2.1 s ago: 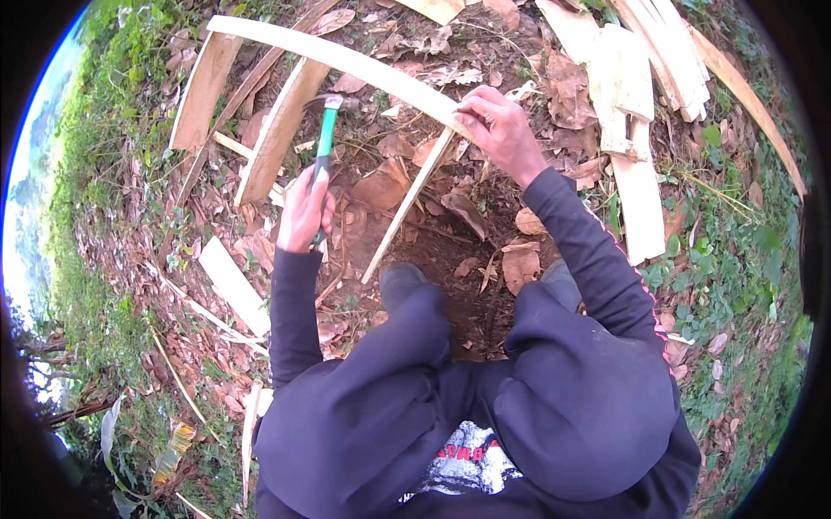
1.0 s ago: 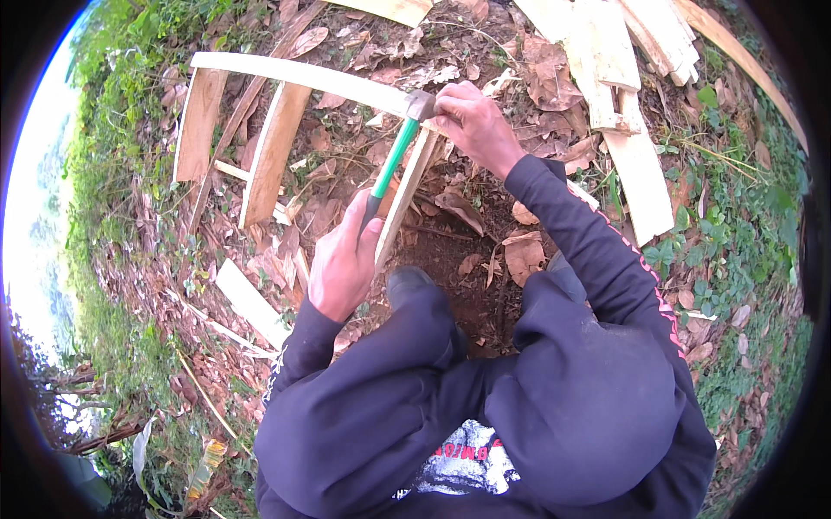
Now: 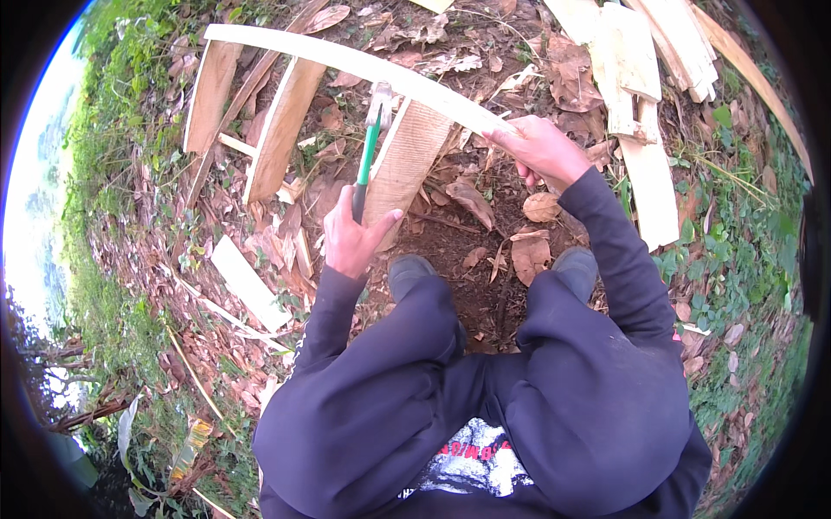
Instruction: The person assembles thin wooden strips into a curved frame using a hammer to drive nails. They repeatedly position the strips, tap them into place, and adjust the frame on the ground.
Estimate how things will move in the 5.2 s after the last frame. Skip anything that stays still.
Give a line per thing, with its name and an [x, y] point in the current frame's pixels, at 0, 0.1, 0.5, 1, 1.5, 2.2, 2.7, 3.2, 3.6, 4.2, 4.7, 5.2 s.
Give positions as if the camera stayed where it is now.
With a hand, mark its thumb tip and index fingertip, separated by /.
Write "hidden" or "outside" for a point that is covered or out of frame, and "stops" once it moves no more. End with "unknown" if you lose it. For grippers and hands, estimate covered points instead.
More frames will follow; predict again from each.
green-handled claw hammer: [369, 153] [360, 154] [359, 177] [372, 180] [412, 222] [393, 241] [393, 237] [398, 258] [392, 250] [398, 256] [399, 259] [396, 252]
long wooden frame with cross boards: [357, 62] [351, 65] [337, 84] [348, 77] [348, 82] [371, 99] [378, 102] stops
short pale wooden board: [404, 169] [402, 170] [435, 200] [436, 199] [441, 196] [417, 179] [417, 179] [419, 188] stops
left hand: [398, 208]/[368, 193] [380, 206]/[356, 192] [393, 230]/[373, 223] [380, 224]/[368, 222] [430, 280]/[392, 244] [372, 266]/[359, 256] [370, 264]/[358, 256] [368, 266]/[359, 251] [367, 270]/[359, 248] [364, 267]/[357, 262] [364, 268]/[356, 263] [368, 266]/[360, 241]
right hand: [492, 133]/[503, 151] [485, 136]/[497, 154] [460, 152]/[471, 164] [465, 141]/[474, 157] [477, 170]/[482, 139] [433, 135]/[437, 122] [422, 132]/[424, 113] [431, 131]/[434, 124] stops

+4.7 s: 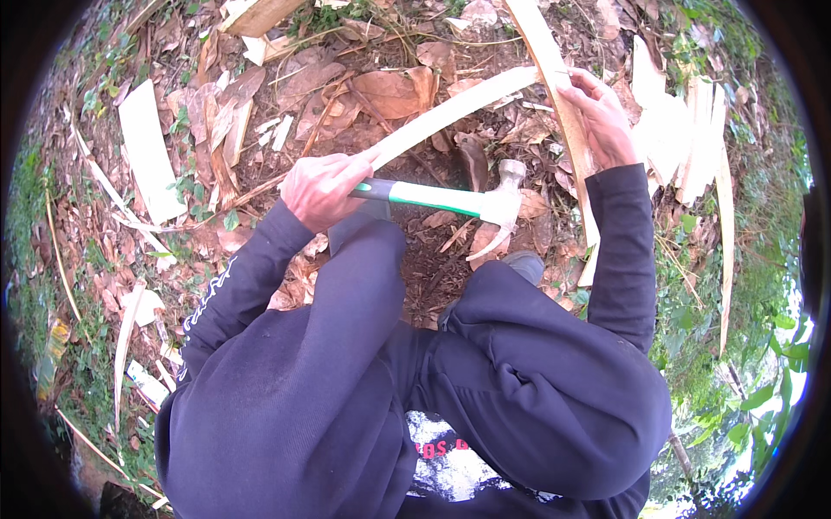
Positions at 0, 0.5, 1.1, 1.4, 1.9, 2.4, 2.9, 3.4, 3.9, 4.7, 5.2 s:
green-handled claw hammer: [428, 197] [430, 186] [442, 189] [451, 190] [462, 197] [467, 203] [465, 200] [466, 209] [456, 207] [459, 194] [471, 206]
long wooden frame with cross boards: [523, 10] [526, 8] outside outside outside outside outside outside outside outside outside
short pale wooden board: [443, 117] [447, 112] [461, 108] [471, 105] [480, 105] [484, 107] [484, 107] [483, 105] [467, 102] [481, 94] [498, 103]
left hand: [362, 189]/[358, 177] [373, 189]/[386, 149] [384, 186]/[384, 166] [392, 181]/[404, 154] [403, 179]/[405, 170] [414, 178]/[413, 175] [409, 188]/[412, 173] [401, 188]/[404, 178] [384, 183]/[388, 172] [400, 169]/[395, 161] [420, 184]/[425, 169]
right hand: [560, 85]/[553, 71] [566, 85]/[558, 68] [577, 79]/[569, 70] [582, 76]/[575, 68] [593, 79]/[585, 67] [597, 77]/[589, 70] [597, 77]/[590, 73] [597, 75]/[589, 69] [586, 64]/[580, 63] [596, 65]/[588, 55] [612, 75]/[605, 68]

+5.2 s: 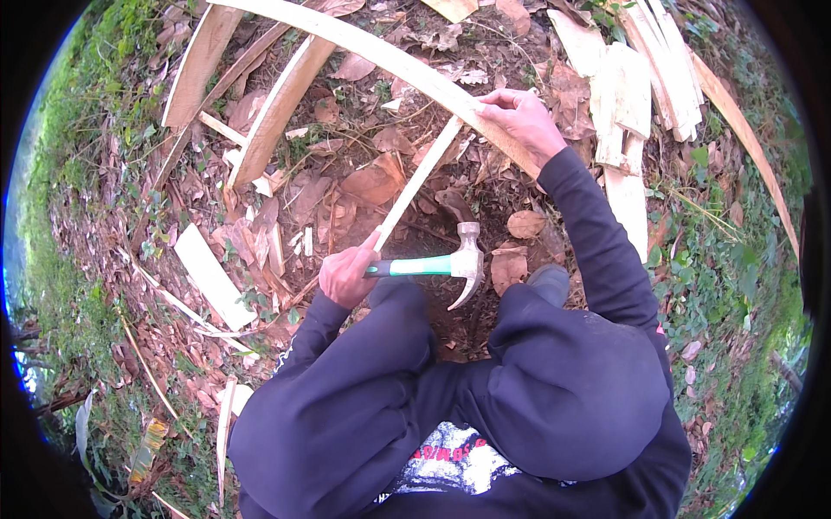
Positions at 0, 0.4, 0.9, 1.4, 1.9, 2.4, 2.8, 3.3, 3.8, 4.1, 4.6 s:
green-handled claw hammer: [417, 267] [420, 266] [418, 262] [411, 252] [435, 148] [455, 162] [462, 163] [439, 166] [430, 151] [438, 171] [410, 168]
long wooden frame with cross boards: [379, 52] [380, 53] [376, 53] [383, 52] [392, 50] [402, 57] [401, 52] [403, 52] [404, 51] [400, 54] [404, 48]
short pale wooden board: [415, 183] [418, 186] [416, 185] [420, 189] [431, 205] [431, 205] [431, 205] [431, 205] [430, 203] [428, 195] [428, 195]
left hand: [379, 265]/[372, 257] [382, 261]/[373, 263] [379, 264]/[374, 258] [384, 264]/[374, 254] [409, 205]/[397, 170] [427, 210]/[419, 183] [435, 217]/[423, 181] [419, 223]/[409, 193] [448, 211]/[418, 206] [420, 208]/[413, 191] [405, 187]/[401, 167]
right hand: [478, 112]/[475, 108] [478, 112]/[476, 109] [476, 113]/[473, 111] [485, 113]/[484, 113] [490, 120]/[496, 123] [491, 126]/[503, 132] [493, 121]/[505, 127] [496, 117]/[500, 124] [499, 119]/[503, 150] [504, 123]/[496, 140] [506, 120]/[496, 135]

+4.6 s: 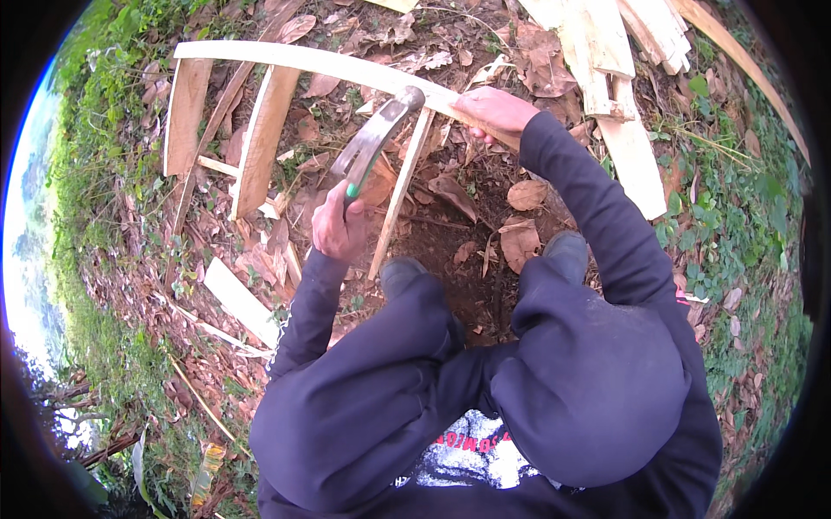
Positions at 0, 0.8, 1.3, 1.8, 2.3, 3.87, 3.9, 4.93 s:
green-handled claw hammer: [358, 175] [360, 187] [340, 172] [375, 169] [382, 155] [377, 166] [379, 170] [380, 126]
long wooden frame with cross boards: [332, 65] [333, 60] [327, 64] [333, 75] [340, 68] [354, 61] stops
left hand: [357, 194]/[351, 176] [358, 205]/[349, 181] [344, 207]/[333, 190] [363, 203]/[352, 183] [367, 192]/[358, 179] [350, 168]/[329, 151] [351, 175]/[331, 156] [351, 158]/[328, 142]
right hand: [451, 101]/[452, 119] [453, 99]/[455, 115] [446, 104]/[449, 118] [449, 108]/[452, 125] [452, 106]/[455, 123] [494, 117]/[503, 141] stops

